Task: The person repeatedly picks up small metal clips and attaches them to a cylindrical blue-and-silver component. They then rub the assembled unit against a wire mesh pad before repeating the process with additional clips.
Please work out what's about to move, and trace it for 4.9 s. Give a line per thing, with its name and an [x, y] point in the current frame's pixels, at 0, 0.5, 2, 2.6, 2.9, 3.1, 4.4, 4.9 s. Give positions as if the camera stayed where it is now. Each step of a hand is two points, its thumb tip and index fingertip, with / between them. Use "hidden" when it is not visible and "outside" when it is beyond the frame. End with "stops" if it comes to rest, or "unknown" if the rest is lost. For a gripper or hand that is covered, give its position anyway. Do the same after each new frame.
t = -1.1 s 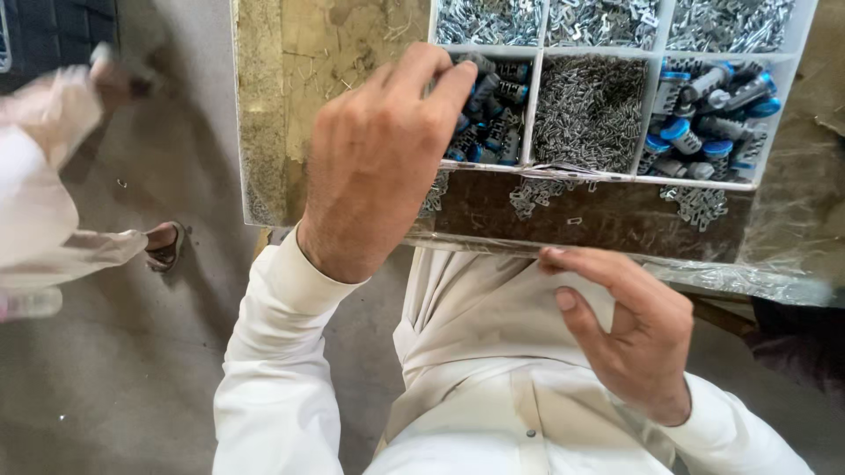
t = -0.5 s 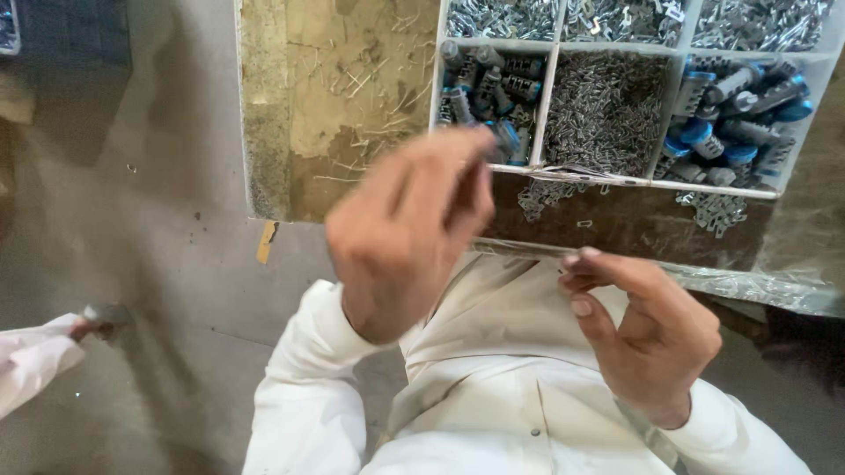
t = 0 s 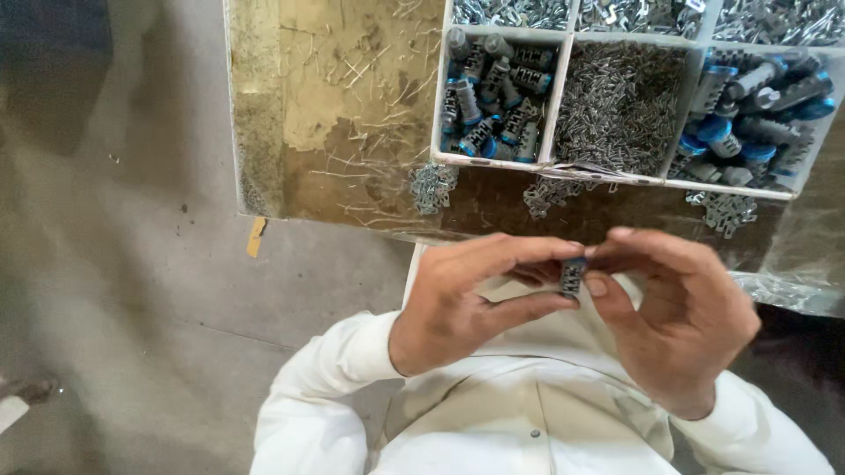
grey lock cylinder with blue cap: [572, 277] [614, 28] [616, 58] [614, 59] [610, 39] [616, 37] [618, 34] [610, 51]
left hand: [567, 305]/[577, 236] [602, 66]/outside [612, 102]/[622, 8] [609, 104]/[623, 11] [602, 87]/outside [603, 88]/outside [612, 79]/outside [603, 98]/outside
right hand: [603, 261]/[629, 226] [633, 113]/[643, 81] [662, 66]/[668, 77] [671, 102]/[675, 101] [672, 120]/[679, 108] [665, 114]/[675, 110] [645, 104]/[646, 88] [696, 136]/[695, 143]

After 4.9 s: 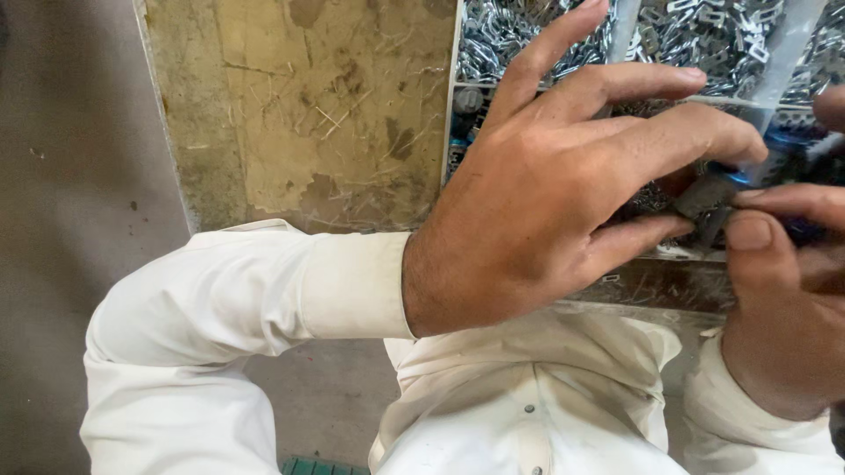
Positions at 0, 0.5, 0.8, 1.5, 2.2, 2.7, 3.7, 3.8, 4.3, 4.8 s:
grey lock cylinder with blue cap: [708, 193] [710, 200] [705, 193] [711, 181] [720, 190] [623, 333] [595, 411] [592, 408] [581, 394] [438, 326]
black-headed keys on a ring: hidden hidden hidden hidden hidden hidden hidden outside [807, 327] [732, 308]
left hand: [681, 232]/[758, 148] [684, 240]/[756, 153] [686, 230]/[755, 150] [675, 223]/[744, 140] [693, 225]/[775, 153] [617, 357]/[646, 311] [589, 438]/[603, 390] [587, 436]/[600, 388] [575, 420]/[587, 373] [454, 349]/[436, 303]
right hand: [746, 214]/[741, 214] [749, 225]/[747, 226] [740, 221]/[741, 222] [727, 227]/[734, 222] [735, 204]/[732, 199] outside outside outside [802, 353]/[830, 342] [482, 336]/[455, 316]

